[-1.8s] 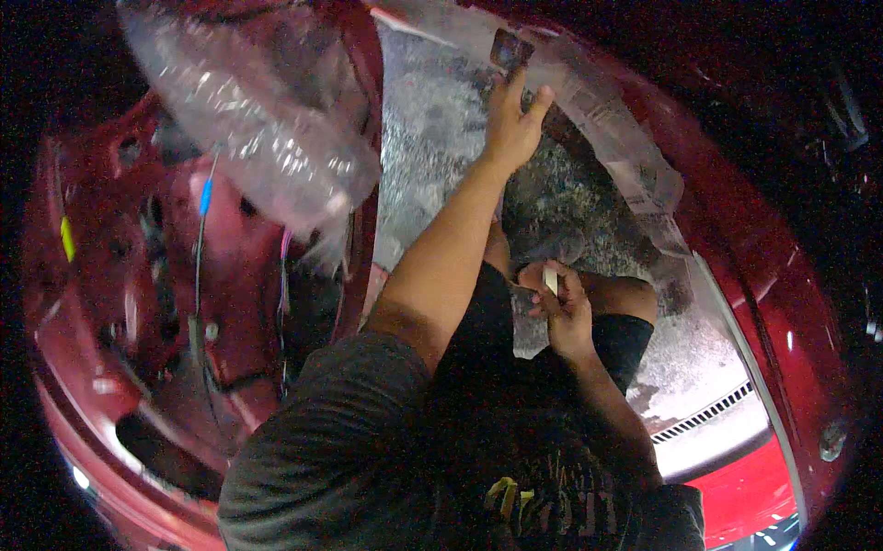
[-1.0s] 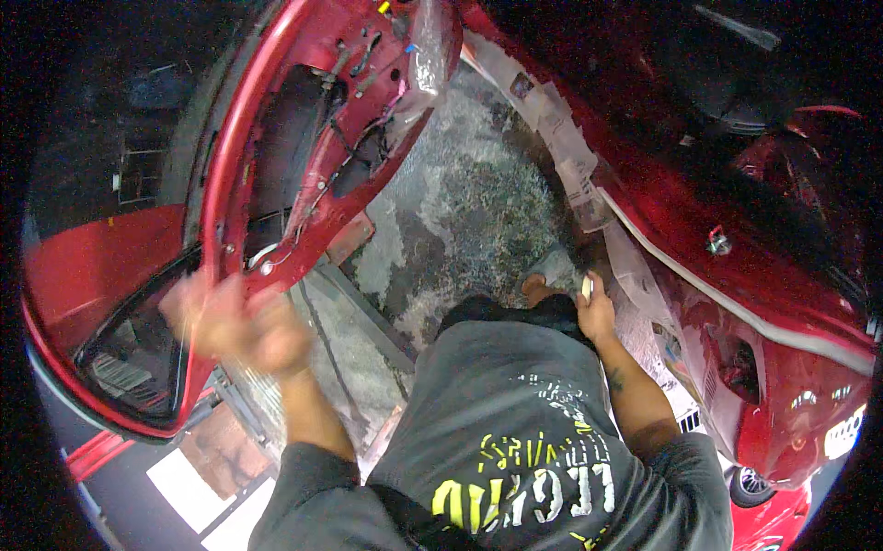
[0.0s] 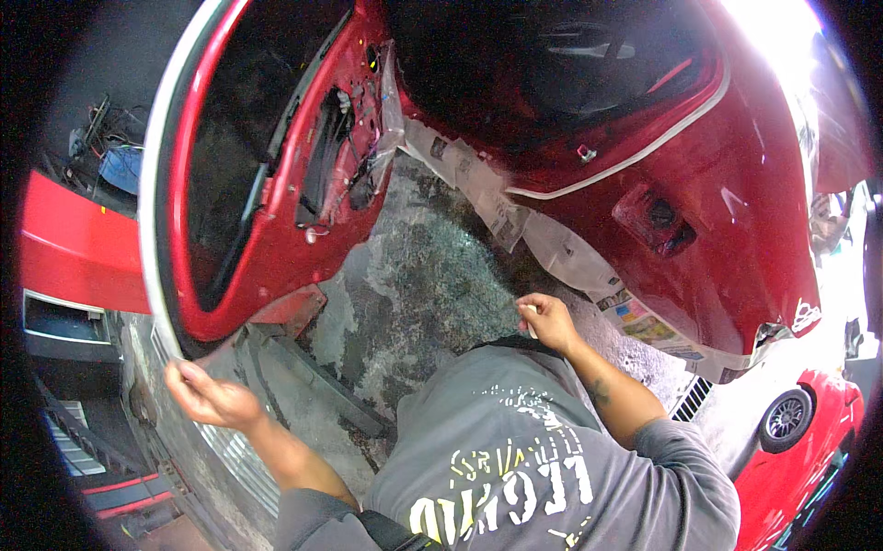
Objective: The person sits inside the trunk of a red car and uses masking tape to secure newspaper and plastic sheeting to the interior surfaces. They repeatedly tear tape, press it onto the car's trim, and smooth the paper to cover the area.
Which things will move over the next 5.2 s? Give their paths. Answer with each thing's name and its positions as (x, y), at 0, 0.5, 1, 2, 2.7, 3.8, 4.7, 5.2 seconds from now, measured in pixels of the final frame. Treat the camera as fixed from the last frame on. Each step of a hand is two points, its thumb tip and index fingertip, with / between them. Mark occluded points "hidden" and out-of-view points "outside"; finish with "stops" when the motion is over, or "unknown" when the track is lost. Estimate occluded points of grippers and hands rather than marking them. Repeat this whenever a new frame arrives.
roll of masking tape: (528, 311) (596, 312) (622, 332) (622, 347) hidden (566, 352) hidden hidden
red rear car door: (283, 165) (449, 115) (511, 59) (514, 55) (531, 74) stops
left hand: (182, 369)/(180, 353) (608, 257)/(611, 195) (714, 107)/(721, 94) (703, 87)/(711, 52) (482, 321)/(469, 321) (394, 433)/(397, 433) (330, 285)/(328, 287) (317, 90)/(302, 82)
right hand: (520, 309)/(516, 308) (587, 311)/(584, 309) (615, 330)/(611, 328) (617, 341)/(615, 339) (631, 368)/(628, 367) (563, 359)/(559, 348) (509, 309)/(513, 308) (466, 247)/(462, 247)

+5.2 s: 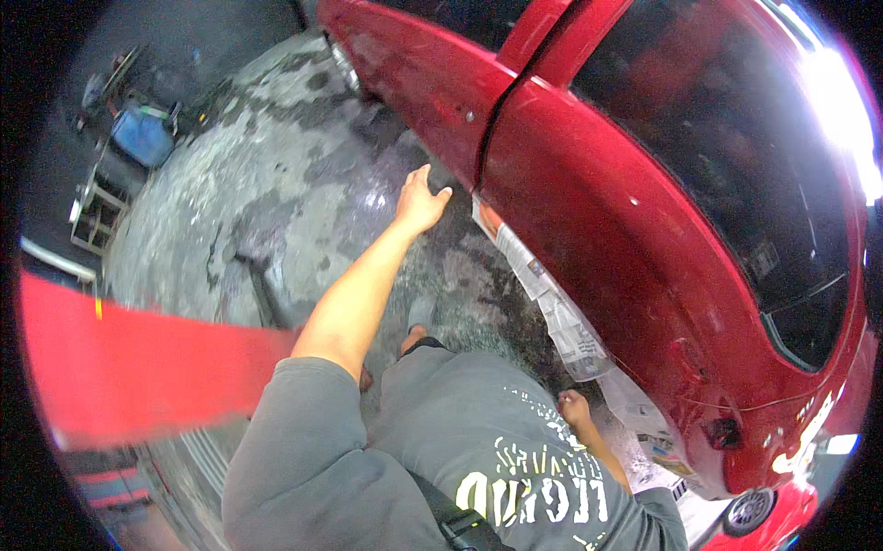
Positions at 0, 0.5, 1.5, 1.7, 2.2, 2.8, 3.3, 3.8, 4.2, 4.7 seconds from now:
roll of masking tape: hidden hidden hidden hidden (487, 436) hidden hidden (490, 322) (500, 322) (489, 296)
red front car door: (435, 62) (432, 52) (361, 77) (341, 77) (305, 76) (267, 100) (265, 102) (258, 111) (269, 107) (271, 108)
left hand: (448, 191)/(423, 165) (499, 117)/(480, 64) (325, 179)/(314, 126) (306, 184)/(290, 135) (220, 137)/(212, 126) (132, 92)/(143, 96) (124, 114)/(136, 121) (122, 113)/(135, 116) (122, 114)/(133, 119) (132, 109)/(126, 123)
right hand: (562, 400)/(558, 398) (478, 435)/(476, 431) (489, 427)/(485, 422) (489, 433)/(484, 432) (482, 431)/(482, 430) (521, 408)/(518, 404) (511, 395)/(506, 399) (486, 319)/(485, 316) (497, 314)/(497, 310) (482, 297)/(505, 291)

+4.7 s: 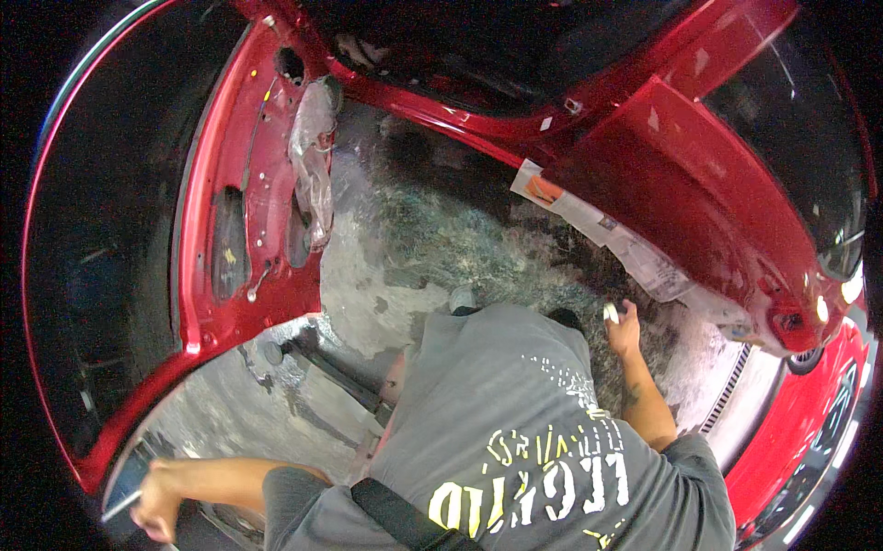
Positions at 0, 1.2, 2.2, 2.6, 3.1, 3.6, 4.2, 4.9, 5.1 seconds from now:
roll of masking tape: (611, 314) (513, 175) (520, 222) (535, 215) (534, 190) (535, 194) (541, 191) (540, 195) (536, 211)
red front car door: (207, 227) (227, 90) stops
torn strip of masking tape: hidden hidden (534, 171) (527, 153) (535, 169) (547, 171) (552, 171) (546, 166) (554, 162)
left hand: (124, 501)/(135, 508) (498, 183)/(501, 161) (502, 197)/(494, 192) (516, 168)/(514, 161) (535, 169)/(532, 167) (543, 170)/(538, 168) (545, 169)/(537, 166) (531, 162)/(515, 161) (523, 168)/(508, 166)
right hand: (607, 320)/(622, 302) (491, 188)/(502, 172) (523, 211)/(534, 207) (527, 204)/(544, 203) (519, 172)/(535, 172) (525, 175)/(525, 176) (526, 176)/(547, 172) (527, 180)/(555, 179) (506, 192)/(531, 185)

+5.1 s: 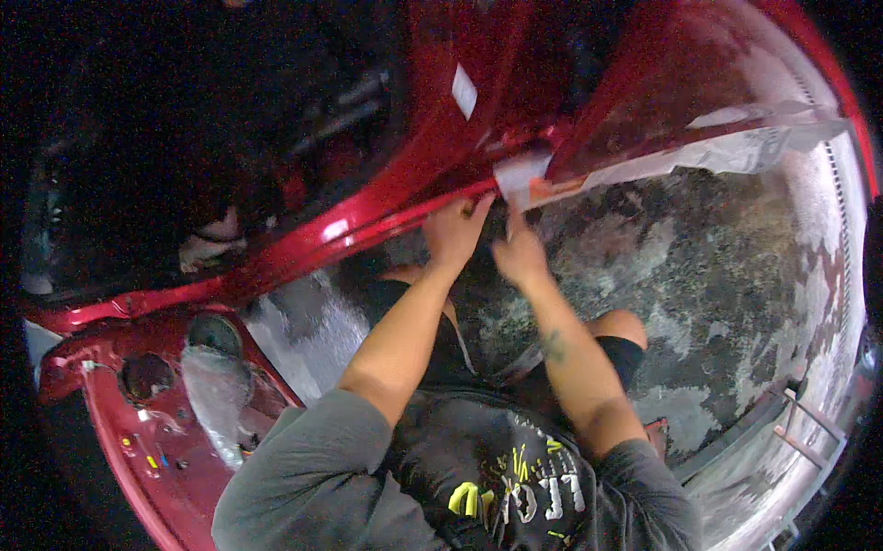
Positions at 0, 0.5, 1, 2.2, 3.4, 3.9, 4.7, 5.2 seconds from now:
roll of masking tape: (566, 239) (623, 397) (778, 299) hidden hidden hidden hidden hidden
left hand: (488, 198)/(467, 213) (673, 327)/(590, 346) unknown
right hand: (501, 243)/(522, 198) (634, 368)/(618, 344) (771, 299)/(776, 272) unknown

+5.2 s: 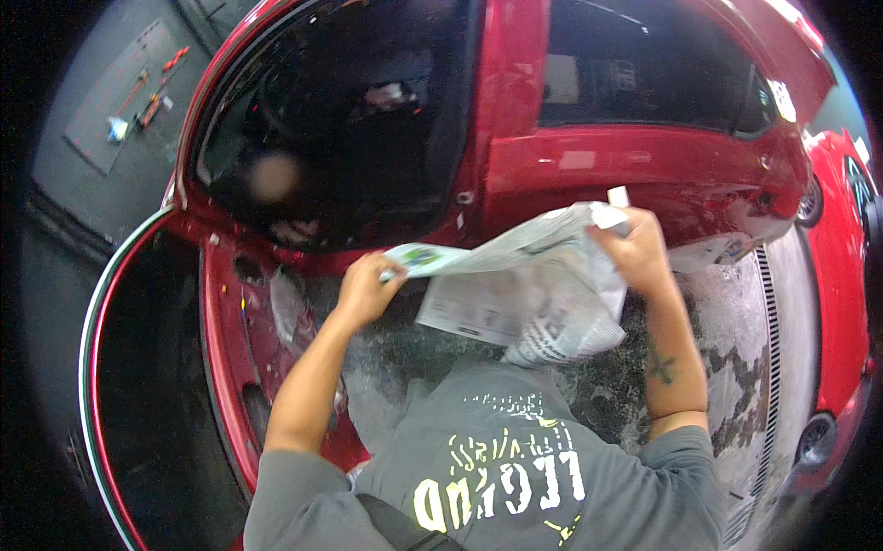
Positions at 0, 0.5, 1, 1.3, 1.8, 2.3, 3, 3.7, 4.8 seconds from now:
roll of masking tape: (618, 201) (664, 164) (455, 347) (592, 251) (480, 148) (499, 282) (511, 299) (475, 275) (468, 273)
newspaper sheet with colorful ads: (517, 282) (551, 295) (440, 262) (372, 230) (338, 263) (407, 305) (394, 292) (420, 265) (420, 269)
left hand: (400, 276)/(399, 271) (455, 253)/(441, 187) (412, 127)/(419, 112) (319, 148)/(324, 126) (203, 191)/(218, 169) (405, 325)/(407, 324) (358, 312)/(361, 309) (377, 268)/(375, 268) (373, 264)/(369, 262)
right hand: (590, 225)/(588, 229) (620, 202)/(624, 194) (406, 417)/(394, 355) (506, 268)/(518, 226) (440, 199)/(445, 192) (483, 315)/(482, 310) (484, 306)/(490, 305) (464, 270)/(479, 269) (452, 255)/(474, 256)

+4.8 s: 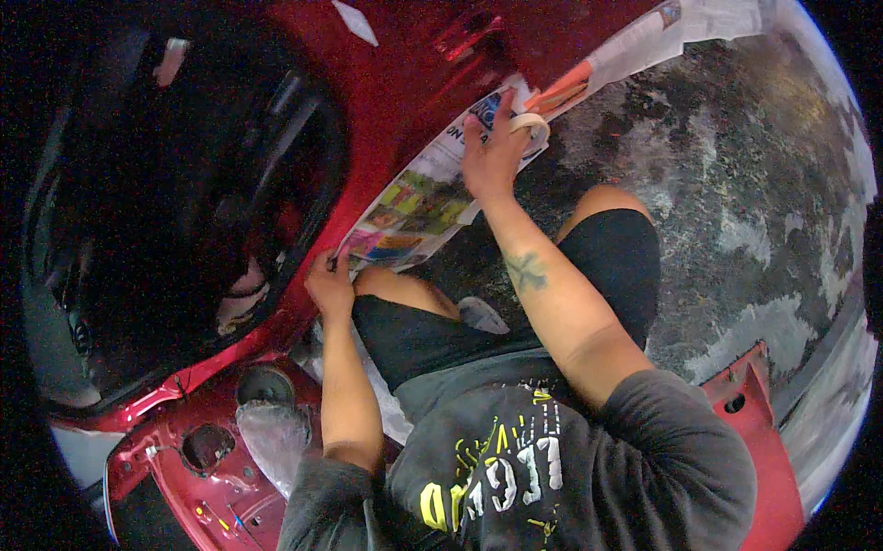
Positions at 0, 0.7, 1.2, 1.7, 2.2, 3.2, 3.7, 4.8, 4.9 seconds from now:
roll of masking tape: (528, 134) (532, 126) (538, 130) (538, 209) (517, 222) (513, 181) (512, 196) (506, 216) (517, 235)
left hand: (343, 250)/(335, 250) (332, 246)/(315, 240) (416, 200)/(399, 187) (480, 204)/(466, 176) (439, 197)/(437, 164) (508, 210)/(492, 178) (518, 223)/(501, 186) (484, 236)/(479, 238) (477, 237)/(464, 239)
right hand: (466, 119)/(515, 93) (474, 112)/(521, 87) (475, 114)/(516, 80) (523, 224)/(539, 172) (503, 235)/(501, 203) (514, 213)/(512, 189) (520, 231)/(525, 152) (514, 226)/(509, 173) (510, 228)/(506, 186)

